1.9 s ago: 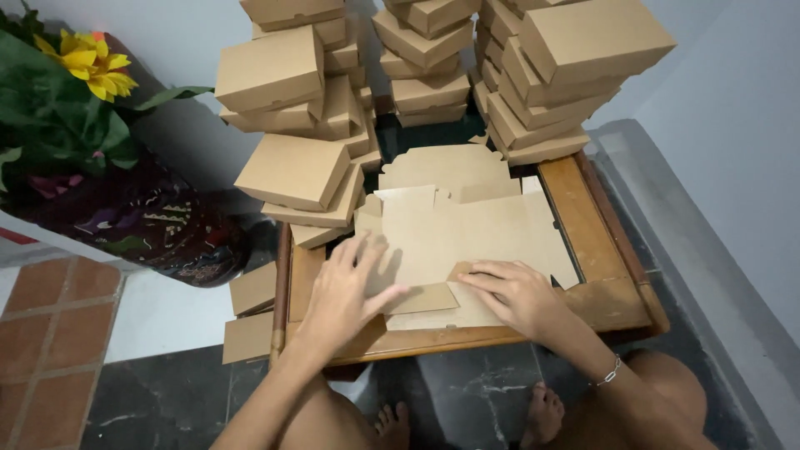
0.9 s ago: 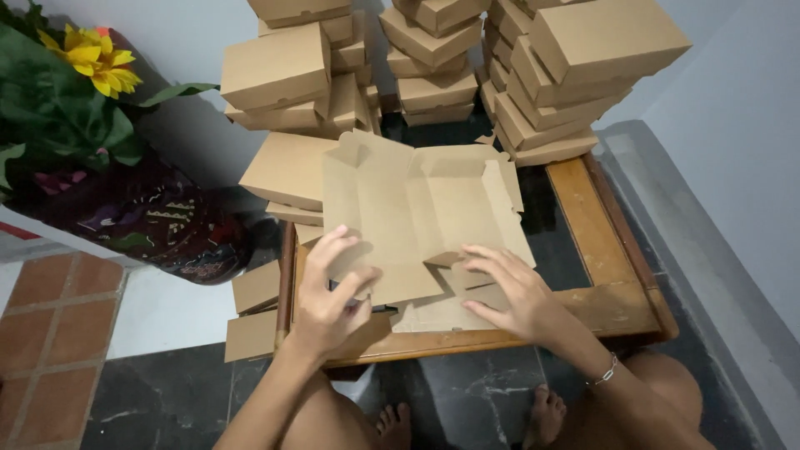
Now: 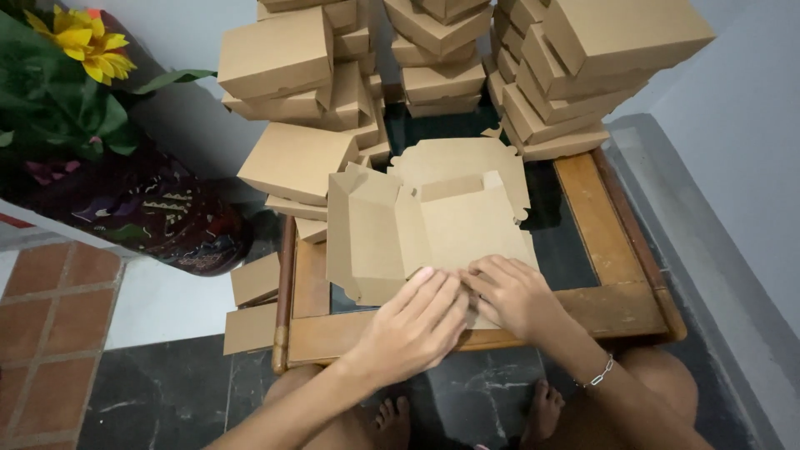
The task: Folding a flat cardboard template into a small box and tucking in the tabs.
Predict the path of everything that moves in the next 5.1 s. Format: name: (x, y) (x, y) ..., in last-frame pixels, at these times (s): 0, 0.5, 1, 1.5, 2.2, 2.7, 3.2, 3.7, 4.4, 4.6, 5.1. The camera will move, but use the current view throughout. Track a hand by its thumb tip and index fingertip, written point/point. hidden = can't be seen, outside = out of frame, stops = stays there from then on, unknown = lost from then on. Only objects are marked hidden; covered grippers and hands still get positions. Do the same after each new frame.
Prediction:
left hand: (470, 320)/(463, 292) (447, 296)/(448, 283) (453, 295)/(455, 282) (454, 274)/(460, 267) (453, 274)/(454, 264) (452, 282)/(457, 283) (446, 283)/(454, 282) (445, 288)/(454, 282) (440, 289)/(440, 281) (441, 298)/(442, 280) (448, 291)/(444, 275)
right hand: (465, 297)/(461, 277) (476, 301)/(469, 290) (494, 291)/(488, 285) (483, 268)/(478, 267) (481, 268)/(479, 251) (519, 285)/(496, 274) (519, 293)/(496, 278) (500, 294)/(479, 288) (474, 289)/(452, 300) (494, 278)/(466, 288) (541, 273)/(498, 282)

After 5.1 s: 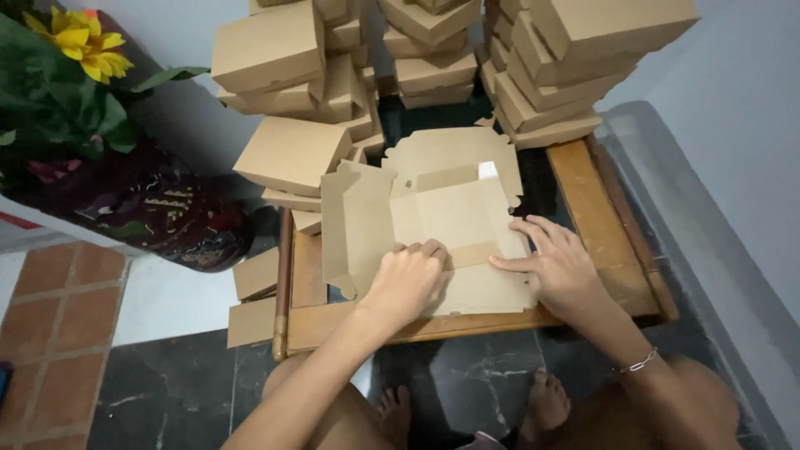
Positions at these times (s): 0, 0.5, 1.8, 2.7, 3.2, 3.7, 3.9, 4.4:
brown cardboard box template: (410, 221) (412, 220) (419, 227) (418, 233) stops
left hand: (444, 276)/(439, 261) (446, 275)/(445, 254) (501, 305)/(488, 276) (485, 333)/(507, 266) (483, 336)/(510, 264) (487, 335)/(508, 266) (488, 336)/(507, 269) (487, 332)/(512, 271)
right hand: (535, 257)/(493, 267) (542, 266)/(504, 261) (516, 262)/(519, 258) (509, 257)/(525, 221) (519, 255)/(523, 223) (514, 257)/(519, 220) (510, 259)/(520, 219) (516, 255)/(515, 220)

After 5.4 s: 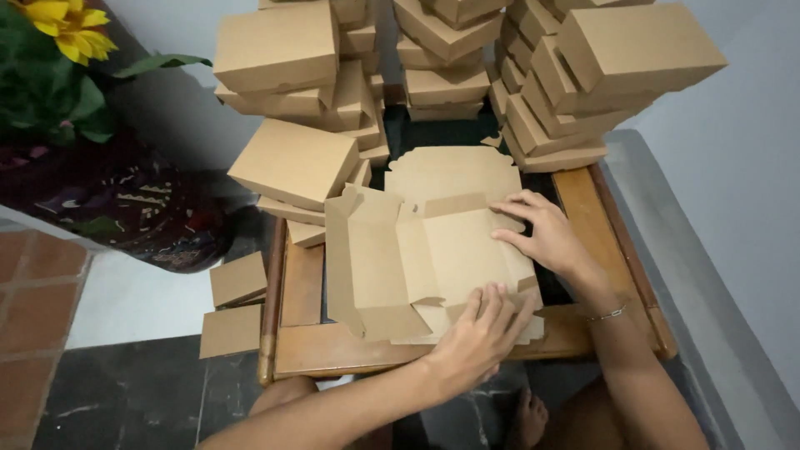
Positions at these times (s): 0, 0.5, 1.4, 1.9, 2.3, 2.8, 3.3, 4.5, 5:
brown cardboard box template: (420, 257) (420, 259) (436, 264) (444, 263) (447, 260) (452, 263) (408, 247) (456, 217) (457, 261)
left hand: (491, 368)/(532, 297) (498, 359)/(537, 300) (383, 245)/(360, 211) (379, 227)/(324, 195) (369, 225)/(382, 226) (385, 222)/(417, 231) (361, 220)/(355, 212) (331, 291)/(372, 220) (421, 249)/(422, 244)
right hand: (492, 235)/(491, 207) (496, 233)/(487, 212) (525, 243)/(524, 214) (531, 246)/(530, 213) (537, 233)/(540, 195) (562, 225)/(514, 217) (589, 221)/(509, 214) (509, 244)/(505, 219) (494, 236)/(492, 244)

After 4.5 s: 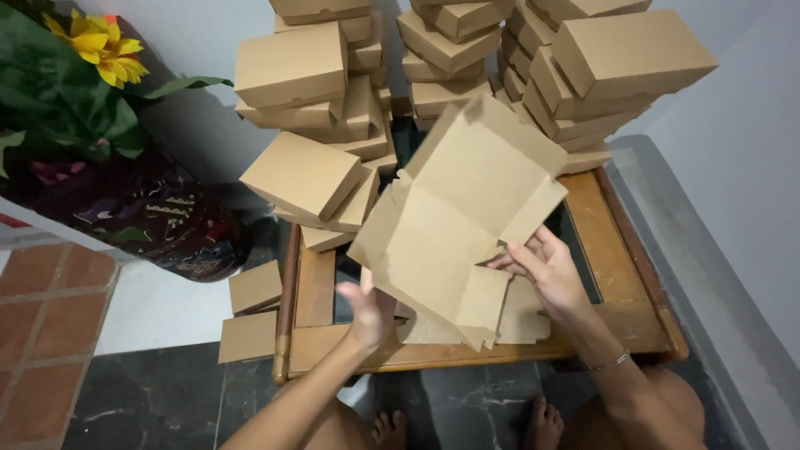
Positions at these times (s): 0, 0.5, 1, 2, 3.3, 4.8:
brown cardboard box template: (458, 219) (461, 263) (458, 270) (472, 291) (453, 209) (481, 230)
left hand: (339, 288)/(378, 223) (425, 250)/(427, 247) (432, 263)/(423, 254) (415, 244)/(428, 267) (419, 243)/(416, 222) (440, 241)/(443, 246)
right hand: (511, 245)/(508, 221) (496, 237)/(495, 246) (489, 265)/(488, 260) (575, 224)/(515, 225) (517, 255)/(519, 242) (551, 288)/(553, 246)

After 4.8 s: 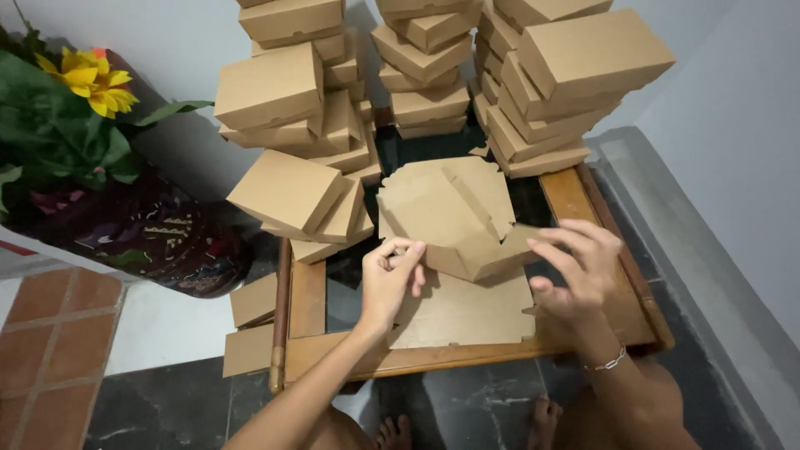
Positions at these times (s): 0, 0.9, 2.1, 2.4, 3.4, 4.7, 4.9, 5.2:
brown cardboard box template: (460, 231) (466, 231) (451, 230) (441, 228) (451, 235) (467, 238) stops
left hand: (421, 244)/(425, 249) (496, 263)/(501, 261) (469, 253)/(480, 253) (470, 244)/(482, 245) (486, 252)/(494, 244) (512, 234)/(518, 225) (511, 231)/(517, 223) (507, 230)/(512, 222)
right hand: (525, 284)/(528, 244) (517, 248)/(529, 229) (462, 241)/(460, 225) (458, 245)/(457, 230) (482, 236)/(494, 217) (520, 222)/(532, 205) (518, 221)/(532, 200) (524, 219)/(530, 195)

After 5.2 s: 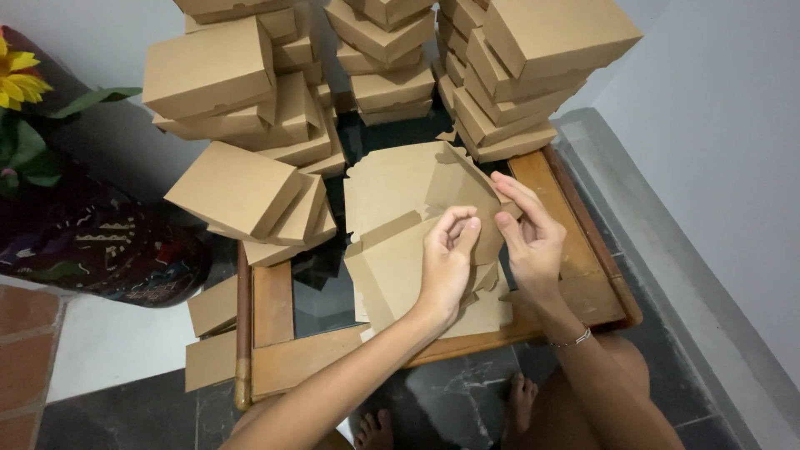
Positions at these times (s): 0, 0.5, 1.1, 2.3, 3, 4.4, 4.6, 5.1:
brown cardboard box template: (435, 231) (435, 231) (432, 230) (420, 236) (424, 232) (430, 227) (431, 230) (463, 227)
left hand: (476, 219)/(480, 210) (476, 217)/(481, 207) (477, 221)/(480, 203) (468, 248)/(481, 236) (469, 252)/(458, 271) (477, 252)/(467, 280) (479, 265)/(470, 283) (501, 296)/(505, 290)
right hand: (493, 208)/(498, 182) (497, 205)/(501, 182) (497, 212)/(501, 187) (461, 235)/(461, 227) (469, 233)/(468, 224) (467, 246)/(470, 240) (482, 245)/(474, 236) (532, 221)/(545, 178)

